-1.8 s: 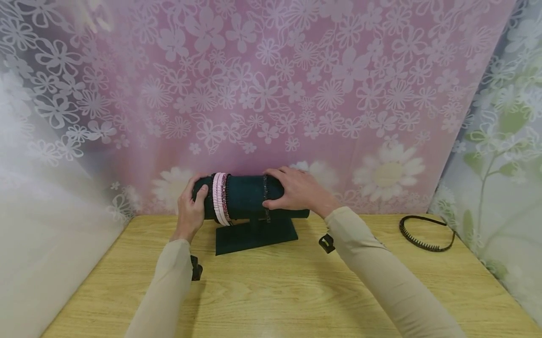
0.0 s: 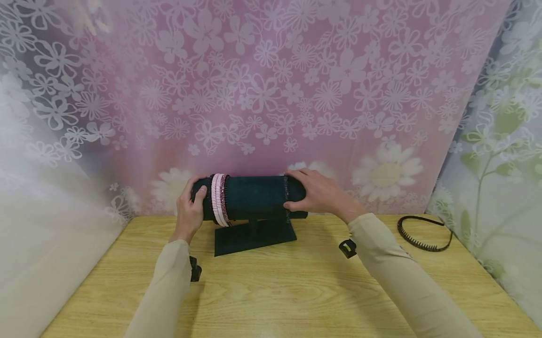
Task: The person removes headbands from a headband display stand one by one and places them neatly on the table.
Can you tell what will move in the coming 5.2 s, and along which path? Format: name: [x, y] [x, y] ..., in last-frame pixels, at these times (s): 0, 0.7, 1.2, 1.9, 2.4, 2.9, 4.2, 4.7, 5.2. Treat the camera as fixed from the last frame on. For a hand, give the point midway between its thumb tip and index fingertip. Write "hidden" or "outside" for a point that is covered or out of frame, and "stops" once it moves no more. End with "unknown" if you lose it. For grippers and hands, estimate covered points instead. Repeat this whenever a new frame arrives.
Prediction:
black toothed headband: [286, 195] [293, 196] [297, 196] [300, 195] [300, 194] [303, 193] [315, 194] [326, 198] [340, 210]
right hand: [290, 189] [297, 190] [299, 189] [301, 189] [304, 190] [308, 195] [325, 201] [337, 210] [350, 224]

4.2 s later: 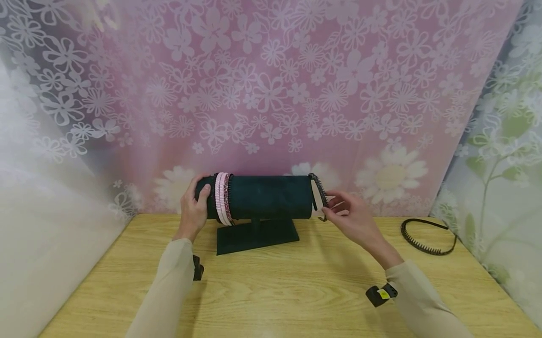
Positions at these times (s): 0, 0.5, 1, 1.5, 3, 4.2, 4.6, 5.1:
black toothed headband: [319, 194] [330, 199] [344, 211] [353, 221] [370, 238] stops
right hand: [329, 202] [341, 211] [354, 225] [363, 236] [381, 253] [379, 253] [381, 252] [370, 229]

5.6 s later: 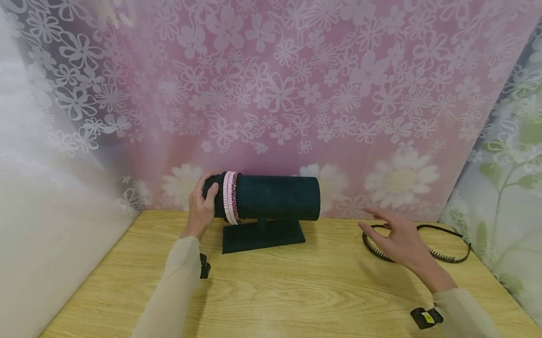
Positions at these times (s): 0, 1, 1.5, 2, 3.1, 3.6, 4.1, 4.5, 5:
right hand: [366, 217] [336, 197] [317, 191] [300, 187] [269, 182] [257, 180] [246, 178] [242, 179] [241, 182]

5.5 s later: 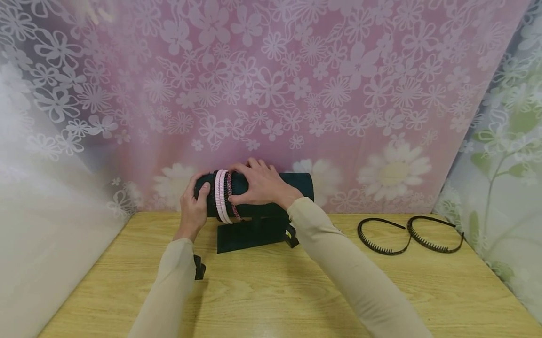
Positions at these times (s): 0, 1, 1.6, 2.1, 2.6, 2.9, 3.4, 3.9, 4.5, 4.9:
dark headband with pink speckles: [231, 195] [237, 193] [250, 194] [257, 194] [264, 194] [267, 194] [273, 195] [280, 195] [288, 194] [293, 194]
right hand: [235, 184] [243, 185] [254, 185] [261, 186] [268, 186] [271, 186] [277, 186] [284, 186] [292, 187] [297, 185]

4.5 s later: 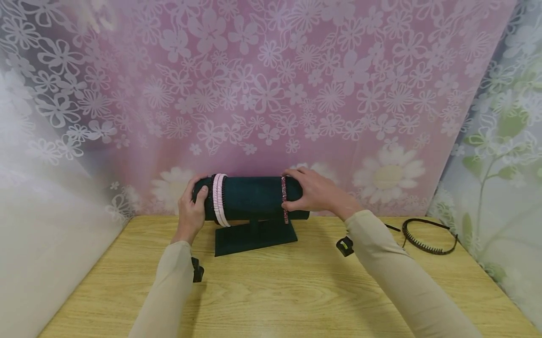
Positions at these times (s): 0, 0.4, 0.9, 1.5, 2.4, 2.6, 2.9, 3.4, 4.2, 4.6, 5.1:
dark headband with pink speckles: [285, 197] [290, 197] [294, 198] [299, 197] [299, 196] [300, 195] [305, 193] [312, 192] [330, 211] [328, 225] [324, 234]
right hand: [288, 189] [293, 188] [297, 189] [300, 190] [306, 196] [308, 198] [314, 200] [322, 201] [340, 228] [336, 242] [330, 250]

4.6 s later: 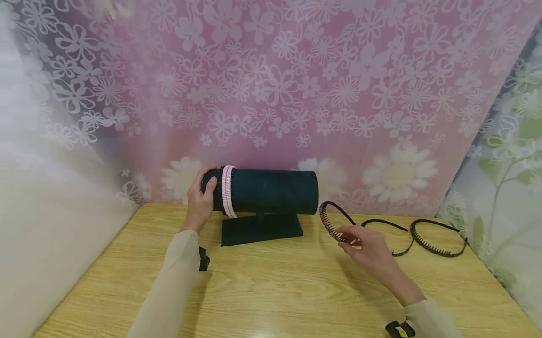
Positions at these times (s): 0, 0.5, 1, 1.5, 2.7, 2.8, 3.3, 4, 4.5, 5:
dark headband with pink speckles: [336, 222] [332, 231] [332, 235] [333, 236] [325, 236] stops
right hand: [343, 239] [336, 247] [334, 249] [335, 248] [328, 199] [324, 197] [300, 190] [282, 183] [270, 179] [258, 177]

